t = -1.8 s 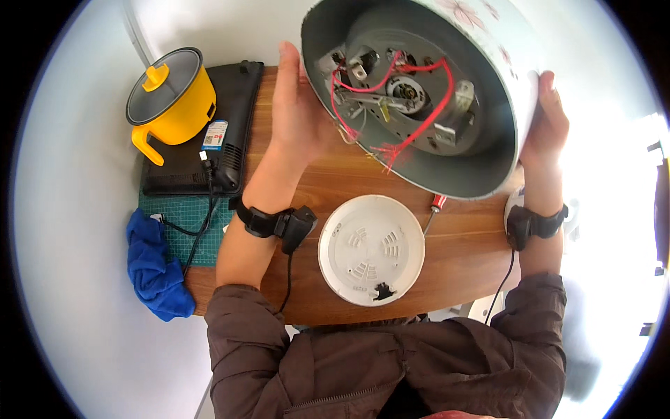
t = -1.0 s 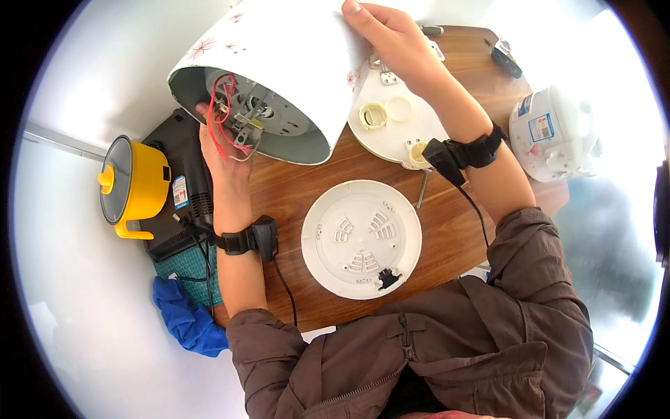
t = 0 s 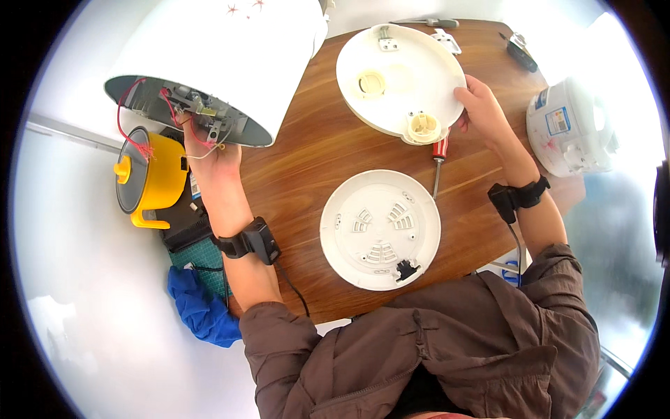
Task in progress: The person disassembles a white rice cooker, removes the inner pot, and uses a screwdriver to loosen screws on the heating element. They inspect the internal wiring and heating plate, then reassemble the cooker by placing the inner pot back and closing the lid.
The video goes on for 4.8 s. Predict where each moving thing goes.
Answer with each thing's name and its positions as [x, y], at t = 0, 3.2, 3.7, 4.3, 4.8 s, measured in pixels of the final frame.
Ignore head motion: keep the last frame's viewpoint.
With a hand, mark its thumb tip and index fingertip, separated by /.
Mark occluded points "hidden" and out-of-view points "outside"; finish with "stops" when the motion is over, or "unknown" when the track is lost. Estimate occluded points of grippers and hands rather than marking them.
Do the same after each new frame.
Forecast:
white rice cooker body with red wires: [218, 65] [238, 104] [240, 100] [296, 59] [406, 68]
white cooker lid with cream rings: [401, 84] [256, 99] stops
right hand: [457, 91]/[445, 91] [329, 223]/[350, 160] [341, 178]/[361, 108] [383, 70]/[396, 18] [506, 69]/[465, 50]

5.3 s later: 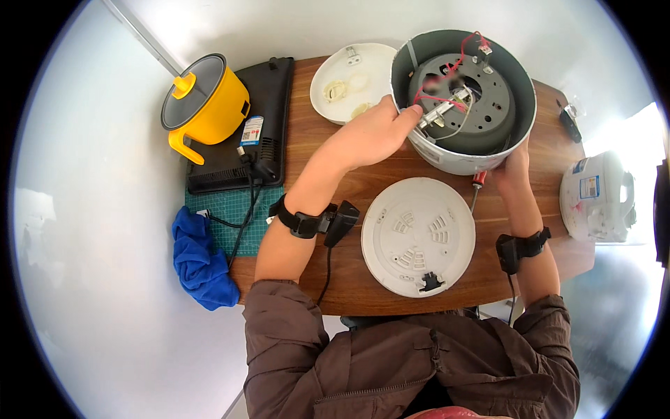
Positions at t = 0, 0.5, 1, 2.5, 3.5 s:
white rice cooker body with red wires: [463, 102] [436, 107] [444, 112] [450, 111] [452, 109]
stars-and-stripes handled screwdriver: [478, 181] [478, 181] [478, 181] [546, 76] [524, 58]
left hand: [417, 108]/[410, 114] [382, 103]/[385, 113] [383, 101]/[374, 101] [398, 99]/[383, 87] [415, 140]/[404, 109]
right hand: [524, 119]/[504, 110] [499, 124]/[472, 123] [495, 147]/[485, 139] [584, 63]/[589, 48] [562, 53]/[564, 42]

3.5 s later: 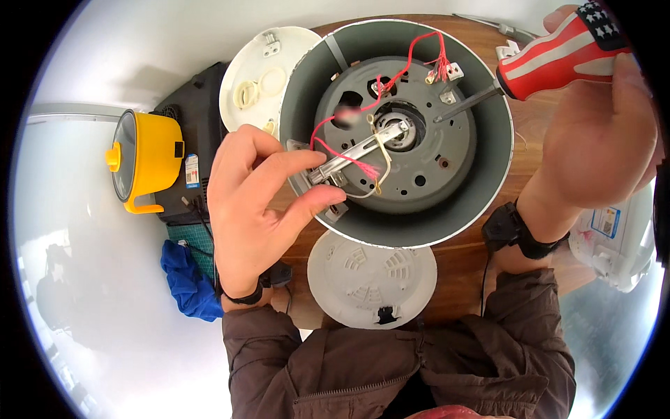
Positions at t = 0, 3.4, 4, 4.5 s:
white rice cooker body with red wires: [396, 133] [400, 150] [401, 153] [409, 157]
stars-and-stripes handled screwdriver: [534, 71] [390, 243] [423, 262] [489, 268]
left hand: [334, 196]/[310, 158] [306, 175]/[299, 175] [306, 178]/[299, 176] [304, 203]/[297, 169]

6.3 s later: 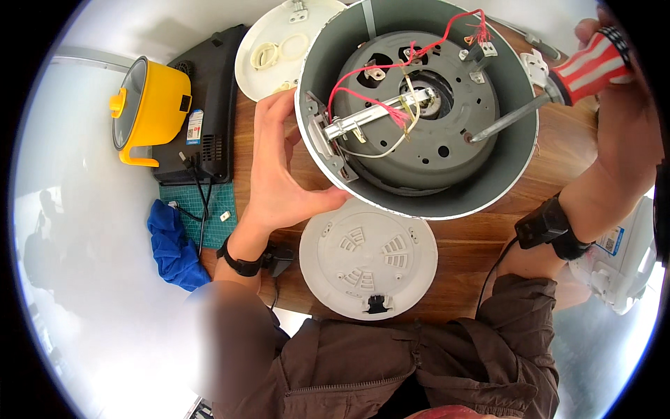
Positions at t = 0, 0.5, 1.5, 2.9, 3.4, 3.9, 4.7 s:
white rice cooker body with red wires: [417, 107] [416, 101] [413, 104] [404, 109] stops
stars-and-stripes handled screwdriver: [579, 100] [626, 136] hidden hidden hidden hidden hidden
white control panel with metal lever: [317, 134] [325, 130] [331, 126] [341, 132] [342, 133] [339, 133] [330, 130]
left hand: [348, 185]/[307, 86] [354, 180]/[308, 83] [359, 172]/[312, 76] [375, 173]/[311, 76] [374, 170]/[309, 79] [369, 168]/[310, 83] [358, 166]/[299, 81]

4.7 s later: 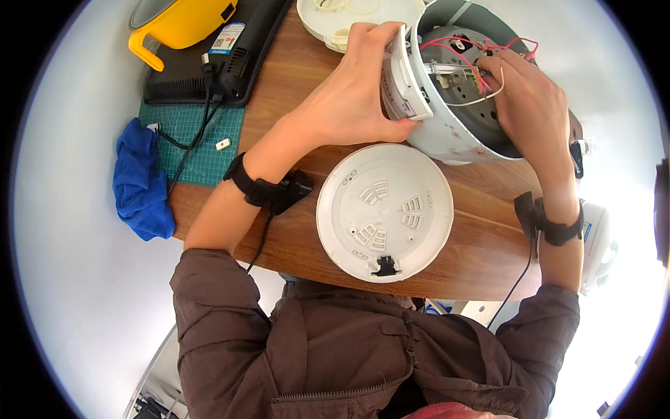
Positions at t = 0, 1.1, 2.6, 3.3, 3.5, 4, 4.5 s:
stars-and-stripes handled screwdriver: hidden hidden [580, 166] [516, 154] [525, 168] [522, 143] [491, 118]
white control panel with metal lever: [403, 78] [378, 58] stops
left hand: [407, 120]/[403, 26] [380, 108]/[384, 22] [408, 107]/[380, 16] [408, 108]/[385, 18] [407, 107]/[384, 16] [407, 111]/[385, 17] [395, 113]/[390, 17]
right hand: [498, 77]/[488, 67] [485, 76]/[477, 66] [641, 182]/[635, 159] [563, 139]/[557, 135] [554, 177]/[550, 161] [531, 169]/[546, 143] [509, 142]/[520, 115]

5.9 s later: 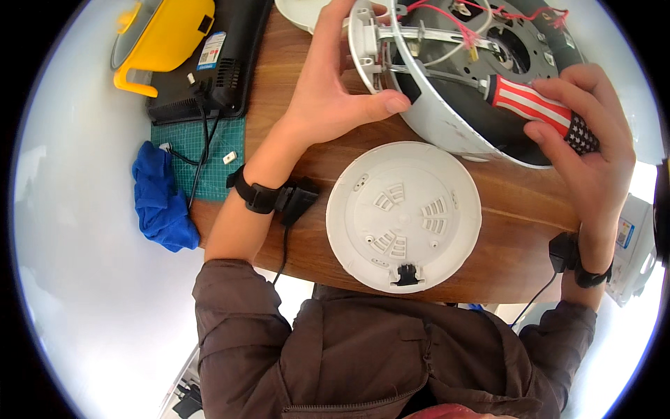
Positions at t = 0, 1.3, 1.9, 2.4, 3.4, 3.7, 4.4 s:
white rice cooker body with red wires: [482, 71] [485, 66] [484, 67] [488, 64] [476, 54] [472, 56] [464, 60]
stars-and-stripes handled screwdriver: [508, 95] [508, 92] [504, 88] [508, 90] [509, 76] stops
right hand: [542, 128]/[548, 91] [540, 124]/[550, 91] [538, 97]/[551, 70] [539, 118]/[553, 79] [537, 102]/[554, 61] [546, 98]/[552, 60] [542, 106]/[549, 53]

